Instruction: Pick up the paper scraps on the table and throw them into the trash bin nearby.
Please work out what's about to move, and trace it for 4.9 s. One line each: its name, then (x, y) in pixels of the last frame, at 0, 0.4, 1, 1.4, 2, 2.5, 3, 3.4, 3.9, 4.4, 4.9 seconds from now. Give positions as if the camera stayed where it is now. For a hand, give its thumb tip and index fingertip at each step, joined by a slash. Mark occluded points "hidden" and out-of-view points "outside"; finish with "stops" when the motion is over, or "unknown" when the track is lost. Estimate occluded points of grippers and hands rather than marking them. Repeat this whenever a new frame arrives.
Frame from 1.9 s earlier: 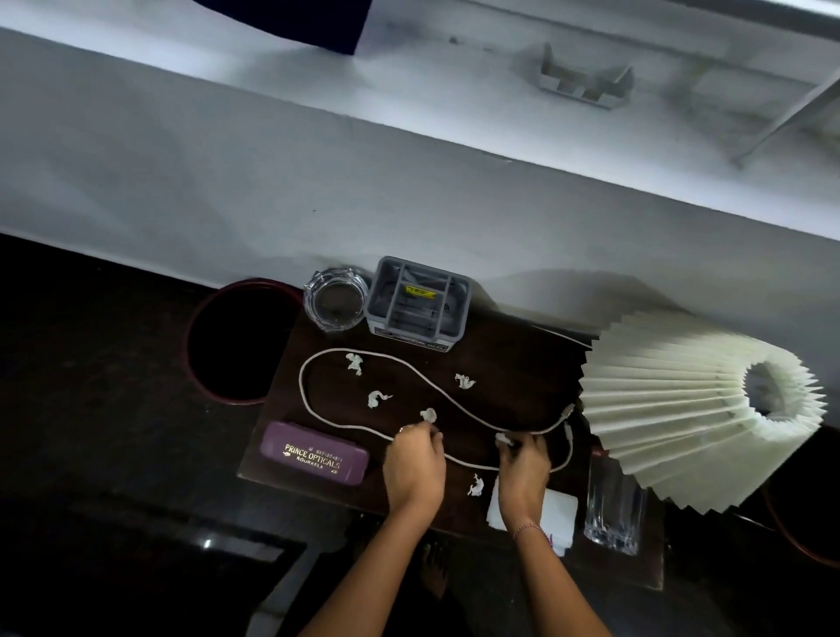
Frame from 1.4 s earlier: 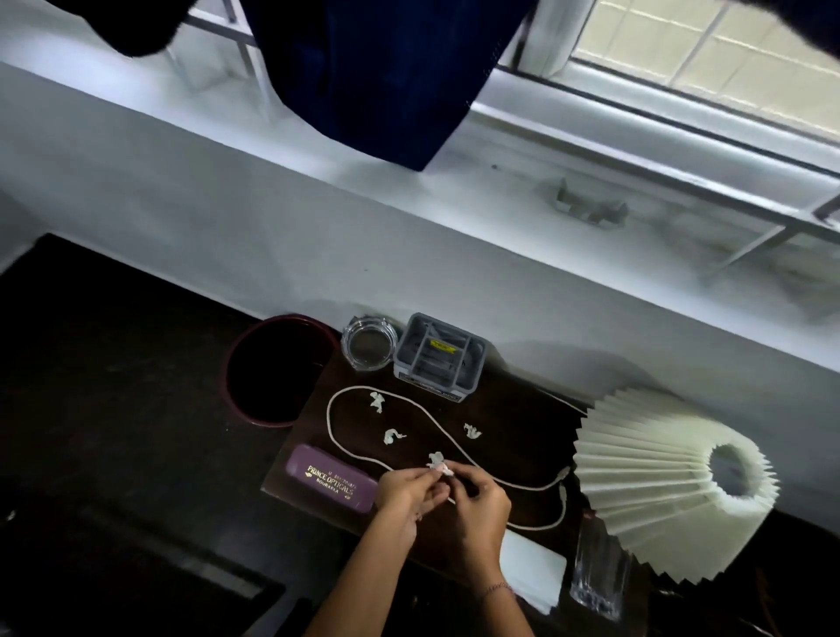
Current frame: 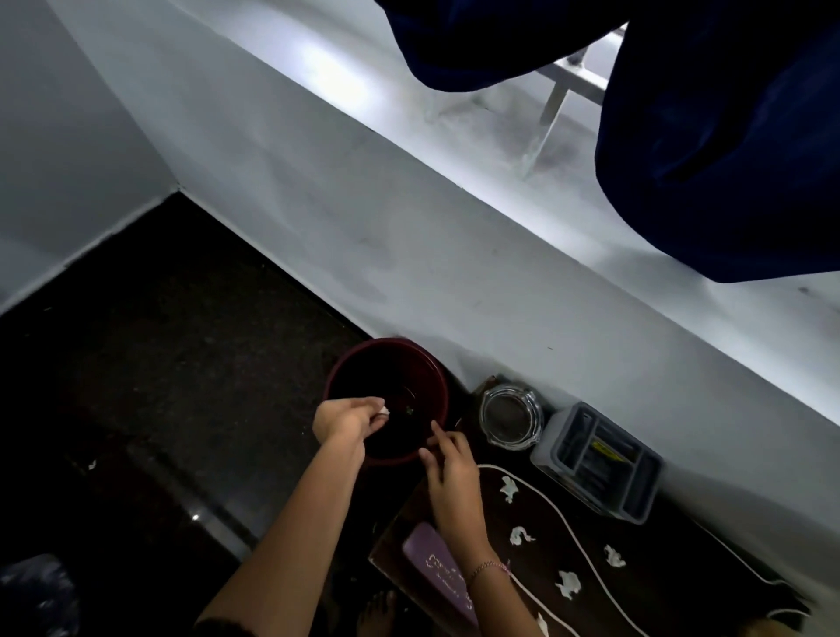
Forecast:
crumpled white paper scrap: (383, 411) (365, 393) (392, 392) stops
crumpled white paper scrap: (521, 536) (521, 536) (519, 546) (518, 553) (534, 546) (488, 506) (416, 442) (407, 421) hidden hidden hidden
crumpled white paper scrap: (568, 584) (568, 584) (568, 584) (568, 584) (568, 584) (568, 584) (568, 584) (568, 584) (567, 583) (565, 582) (542, 541)
left hand: (383, 407)/(384, 404) (367, 384)/(363, 396) (386, 449)/(389, 451) (423, 478)/(426, 478) (450, 508)/(453, 505) (489, 508)/(496, 515) (420, 447)/(419, 436) (397, 407)/(375, 400) (424, 443)/(425, 437) (480, 518)/(486, 509) (533, 542)/(538, 548)
right hand: (422, 447)/(431, 414) (476, 477)/(474, 455) (506, 531)/(496, 497) (530, 543)/(515, 526) (534, 558)/(529, 534) (490, 511)/(513, 513) (491, 514)/(501, 504) (514, 506)/(497, 507) (548, 549)/(550, 539) (568, 589)/(558, 564) (544, 539)/(566, 544)

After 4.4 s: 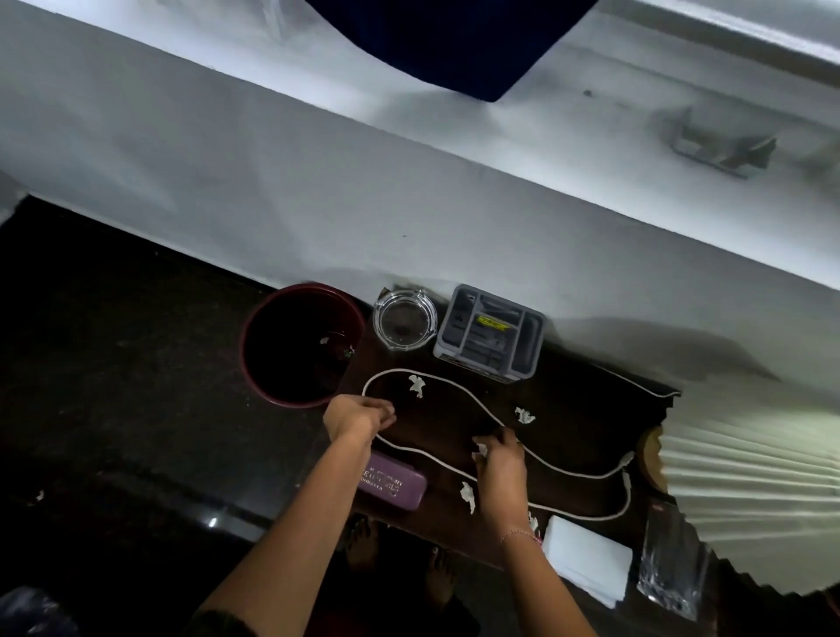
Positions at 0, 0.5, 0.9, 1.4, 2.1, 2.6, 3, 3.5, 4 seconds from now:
crumpled white paper scrap: (482, 449) (440, 418) (392, 397) (297, 351) hidden hidden hidden hidden hidden
crumpled white paper scrap: (525, 416) (525, 416) (525, 416) (525, 416) (519, 415) (522, 435) (495, 419) (442, 415) (405, 394)
left hand: (389, 418)/(393, 408) (437, 422)/(439, 425) (397, 400)/(393, 397) (301, 354)/(302, 348) (331, 372)/(333, 366) (366, 399)/(367, 393) (430, 413)/(433, 407) (444, 411)/(445, 409) (404, 392)/(403, 387)
right hand: (484, 454)/(475, 437) (444, 416)/(458, 412) (407, 409)/(405, 385) (397, 416)/(385, 395) (506, 429)/(497, 402) (540, 447)/(520, 414) (505, 423)/(497, 405) (448, 419)/(464, 375) (431, 407)/(450, 370)

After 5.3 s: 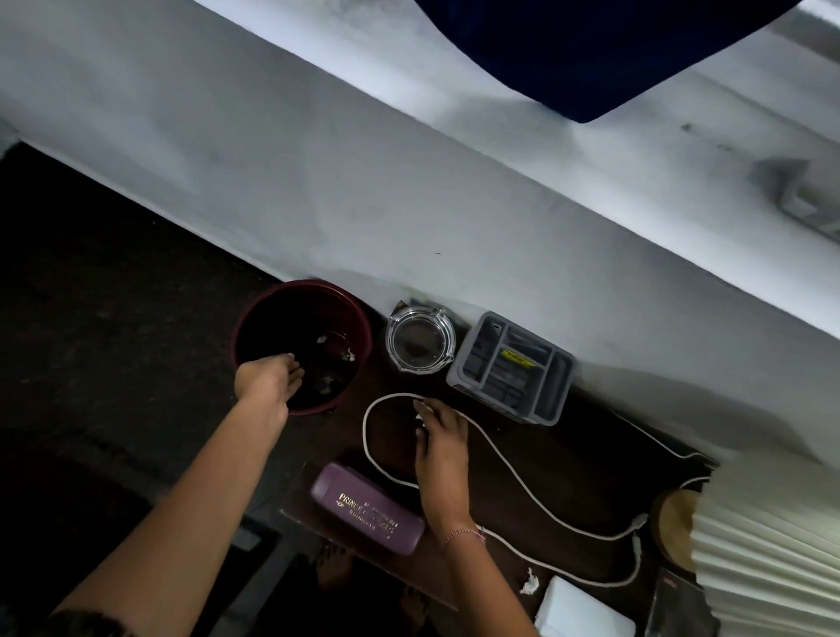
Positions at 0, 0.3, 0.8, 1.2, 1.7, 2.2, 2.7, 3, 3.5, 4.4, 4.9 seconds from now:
crumpled white paper scrap: (421, 416) (416, 431) (354, 414) (332, 418) (273, 343) hidden hidden hidden hidden hidden hidden
twisted white paper scrap: (469, 544) (469, 544) (469, 544) (469, 544) (469, 544) (467, 547) (464, 549) (468, 555) (402, 463) (291, 350) hidden
left hand: (289, 360)/(291, 359) (293, 370)/(294, 368) (350, 406)/(357, 405) (328, 415)/(326, 412) (255, 339)/(262, 344) (322, 409)/(332, 414) (372, 480)/(380, 478) (384, 493)/(392, 486) (404, 466)/(408, 468) (287, 372)/(282, 356) (320, 409)/(317, 393)
right hand: (425, 429)/(414, 398) (426, 438)/(411, 414) (361, 422)/(356, 419) (348, 419)/(332, 396) (369, 415)/(358, 388) (445, 478)/(442, 458) (465, 547)/(457, 532) (473, 538)/(463, 532) (417, 480)/(419, 495) (366, 450)/(350, 439) (408, 475)/(394, 463)

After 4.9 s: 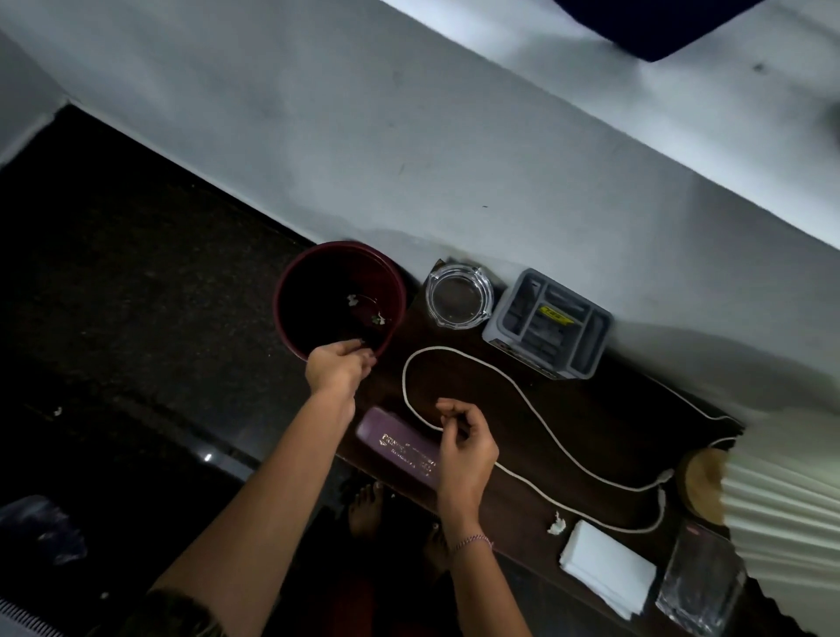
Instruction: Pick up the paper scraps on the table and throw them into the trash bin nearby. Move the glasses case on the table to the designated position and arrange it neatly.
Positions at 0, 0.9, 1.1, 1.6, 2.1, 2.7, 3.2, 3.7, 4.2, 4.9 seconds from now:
crumpled white paper scrap: (556, 524) (552, 521) (531, 487) (422, 392) (332, 278) hidden hidden hidden hidden hidden
purple glasses case: (403, 448) (403, 448) (403, 448) (403, 448) (403, 448) (409, 449) (427, 443) (593, 444) (604, 436) (646, 375)
left hand: (364, 358)/(360, 344) (446, 426)/(443, 412) (469, 434)/(464, 429) (431, 398)/(429, 398) (312, 293)/(311, 278) (333, 429)/(347, 405) (367, 429)/(372, 411) (546, 446)/(553, 404) (576, 485)/(599, 440) (608, 418)/(628, 376)
right hand: (448, 419)/(437, 405) (555, 527)/(541, 512) (528, 490)/(539, 487) (439, 410)/(466, 358) (402, 409)/(413, 361) (469, 483)/(476, 464) (482, 489)/(486, 463) (641, 495)/(660, 473) (597, 507)/(626, 463) (645, 452)/(647, 404)

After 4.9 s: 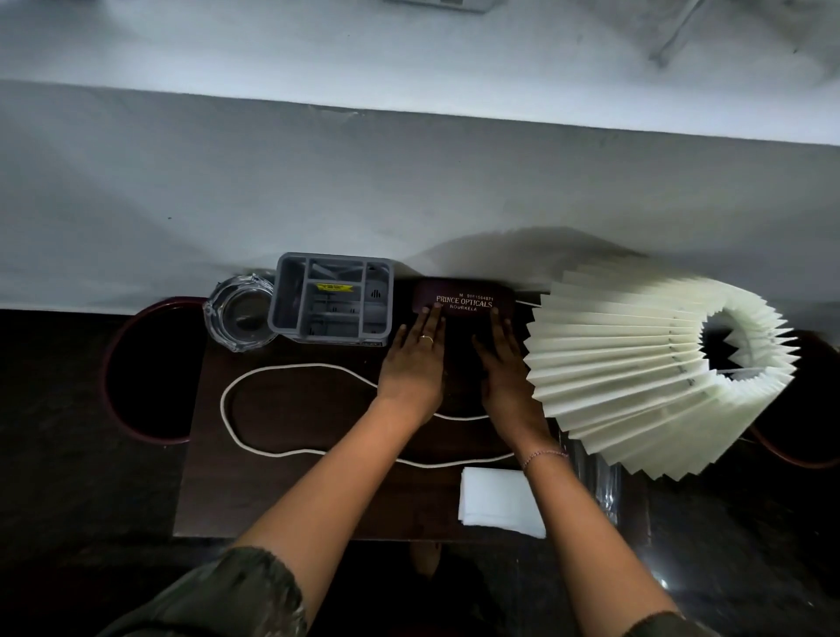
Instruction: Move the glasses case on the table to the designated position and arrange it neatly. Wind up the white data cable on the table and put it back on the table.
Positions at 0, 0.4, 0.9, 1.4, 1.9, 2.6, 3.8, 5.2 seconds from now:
white data cable: (361, 415) (361, 415) (354, 426) (331, 435) (291, 465) (294, 446) (170, 493) (151, 494)
left hand: (440, 359)/(442, 309) (429, 494)/(446, 455) (411, 453)/(417, 421) (308, 473)/(321, 511) (285, 494)/(301, 542) (266, 441)/(230, 422) (128, 492)/(173, 473) (137, 479)/(189, 478)
right hand: (494, 373)/(475, 326) (500, 445)/(499, 411) (457, 413)/(455, 390) (317, 516)/(291, 527) (341, 484)/(295, 460) (261, 515)/(242, 516) (161, 432)/(160, 449) (125, 437)/(189, 400)

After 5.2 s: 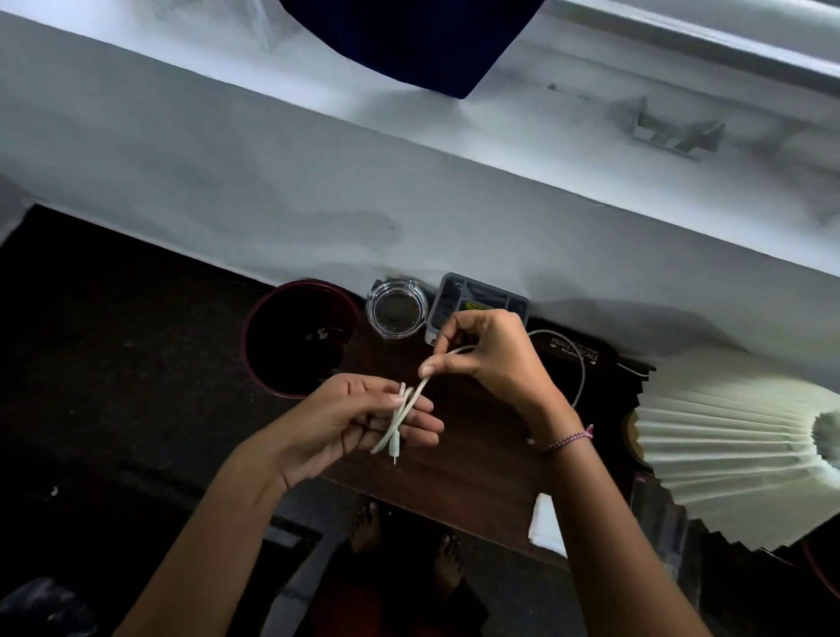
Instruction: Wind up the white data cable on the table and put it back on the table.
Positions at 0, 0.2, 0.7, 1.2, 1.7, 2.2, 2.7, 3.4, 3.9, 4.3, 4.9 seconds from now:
white data cable: (402, 414) (431, 402) (425, 341) (403, 346) (408, 403) (427, 367) (392, 357) (395, 416) (431, 379) (404, 371) (427, 418)
left hand: (410, 399)/(433, 410) (441, 399)/(468, 387) (428, 334)/(443, 306) (409, 353)/(425, 345) (418, 387)/(444, 385) (429, 340)/(464, 342) (383, 330)/(412, 331) (409, 382)/(437, 396) (430, 344)/(461, 354) (398, 327)/(425, 344) (437, 379)/(443, 410)
right hand: (410, 370)/(436, 359) (430, 354)/(447, 362) (412, 378)/(393, 377) (399, 372)/(402, 361) (405, 362)/(420, 358) (415, 374)/(396, 378) (391, 395)/(386, 376) (402, 377)/(407, 367) (426, 388)/(406, 391) (411, 398)/(417, 389) (445, 367)/(436, 369)

